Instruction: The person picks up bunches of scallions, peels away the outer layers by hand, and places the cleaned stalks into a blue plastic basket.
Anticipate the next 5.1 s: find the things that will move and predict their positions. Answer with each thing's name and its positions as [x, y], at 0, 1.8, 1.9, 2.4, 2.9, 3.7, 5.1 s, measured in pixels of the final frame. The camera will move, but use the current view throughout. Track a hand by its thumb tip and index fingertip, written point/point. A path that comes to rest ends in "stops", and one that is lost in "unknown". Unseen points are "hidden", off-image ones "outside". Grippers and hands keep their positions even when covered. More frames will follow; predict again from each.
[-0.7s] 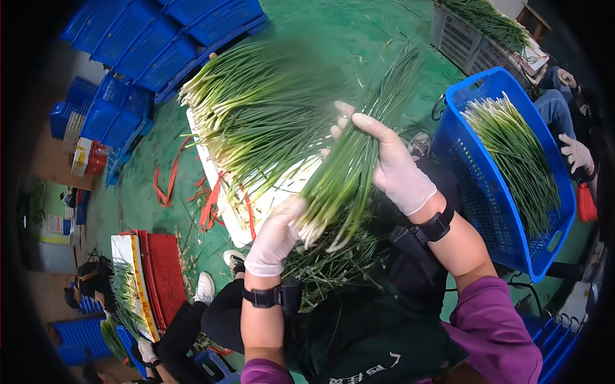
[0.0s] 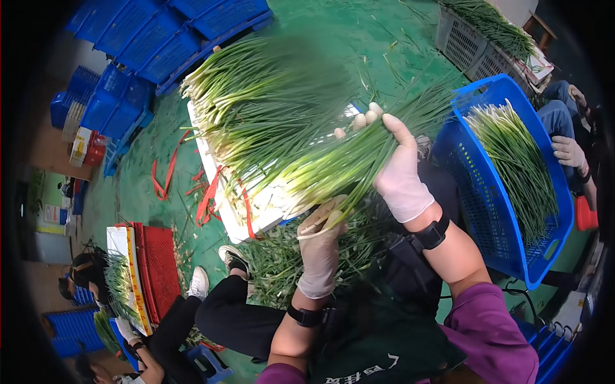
bunch of scallions: [360, 156] [389, 149] [380, 153] [392, 153] [398, 146] [393, 150] [353, 176]
left hand: [345, 215]/[340, 198] [332, 198]/[329, 188] [330, 204]/[325, 188] [294, 211]/[305, 203] [232, 233]/[235, 223] [233, 229]/[234, 216] [325, 243]/[327, 242]
right hand: [386, 116]/[377, 107] [407, 113]/[390, 105] [424, 116]/[412, 104] [425, 118]/[417, 110] [434, 114]/[432, 106] [426, 115]/[424, 105] [373, 134]/[369, 134]

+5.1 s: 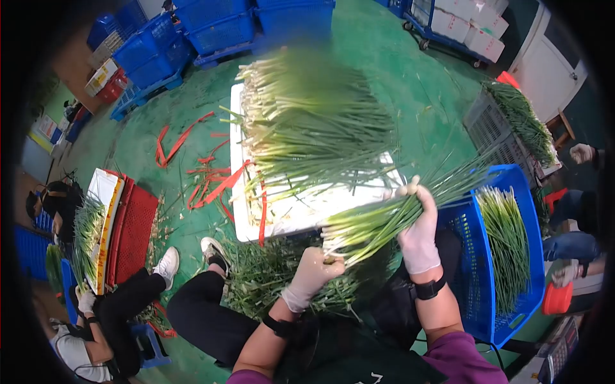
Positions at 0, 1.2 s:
bunch of scallions: [389, 216] [338, 187]
left hand: [342, 266]/[341, 266] [325, 297]/[322, 281]
right hand: [418, 187]/[415, 186] [351, 177]/[346, 179]

